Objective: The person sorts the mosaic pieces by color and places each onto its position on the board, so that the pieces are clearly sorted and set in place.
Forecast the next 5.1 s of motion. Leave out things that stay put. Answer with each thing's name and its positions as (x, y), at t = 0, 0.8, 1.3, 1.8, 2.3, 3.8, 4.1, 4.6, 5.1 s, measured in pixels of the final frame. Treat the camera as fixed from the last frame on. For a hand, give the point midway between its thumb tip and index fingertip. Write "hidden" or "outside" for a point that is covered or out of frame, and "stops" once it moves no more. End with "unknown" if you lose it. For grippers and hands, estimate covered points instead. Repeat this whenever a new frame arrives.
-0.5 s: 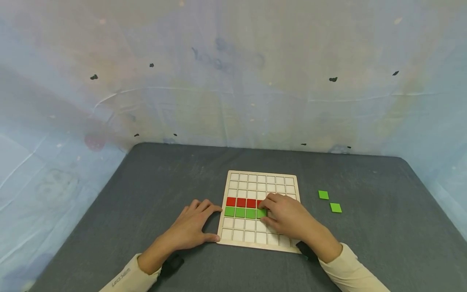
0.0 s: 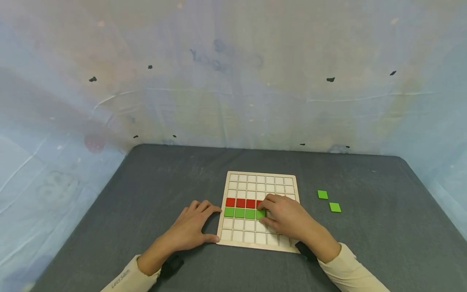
green square mosaic tile: (335, 208) (335, 208) (335, 208) (335, 208) (335, 208) (335, 210) (336, 210) (347, 206) (332, 208)
right hand: (256, 218) (256, 218) (270, 216) (316, 215) (334, 211) (332, 214) (334, 214) (344, 209) (330, 211)

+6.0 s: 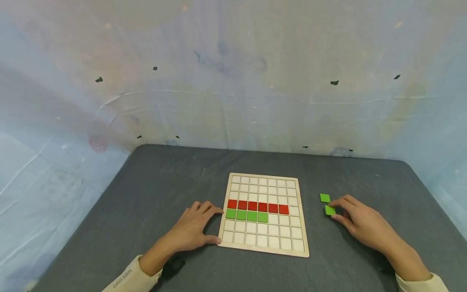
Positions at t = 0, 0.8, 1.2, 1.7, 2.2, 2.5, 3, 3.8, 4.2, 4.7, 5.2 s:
green square mosaic tile: (330, 210) (320, 216) (313, 218) (304, 219) (298, 218) (293, 217) (285, 217) (276, 218) stops
right hand: (328, 214) (318, 220) (311, 222) (301, 223) (294, 221) (290, 221) (281, 221) (273, 222) stops

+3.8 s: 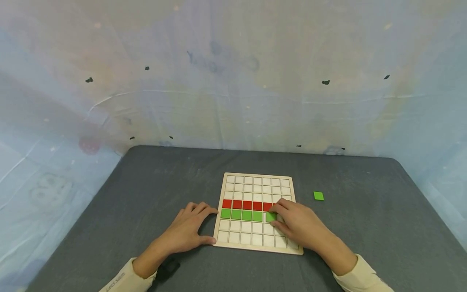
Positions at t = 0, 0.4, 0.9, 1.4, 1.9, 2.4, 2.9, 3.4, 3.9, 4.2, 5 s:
right hand: (268, 220) (266, 221) (265, 220) (265, 220) (265, 221) (265, 221) (269, 219) (303, 202) (319, 194) (316, 197) (314, 198)

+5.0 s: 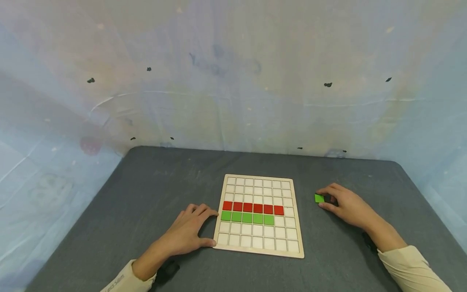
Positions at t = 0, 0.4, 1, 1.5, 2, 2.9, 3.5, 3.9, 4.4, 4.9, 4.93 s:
green square mosaic tile: (319, 199) (319, 199) (321, 199) (324, 197) (324, 198) (316, 199) (302, 204) (298, 207) (292, 211) (284, 214) (284, 214)
right hand: (315, 201) (316, 201) (317, 201) (322, 199) (321, 200) (314, 202) (299, 207) (295, 210) (288, 213) (280, 216) (280, 217)

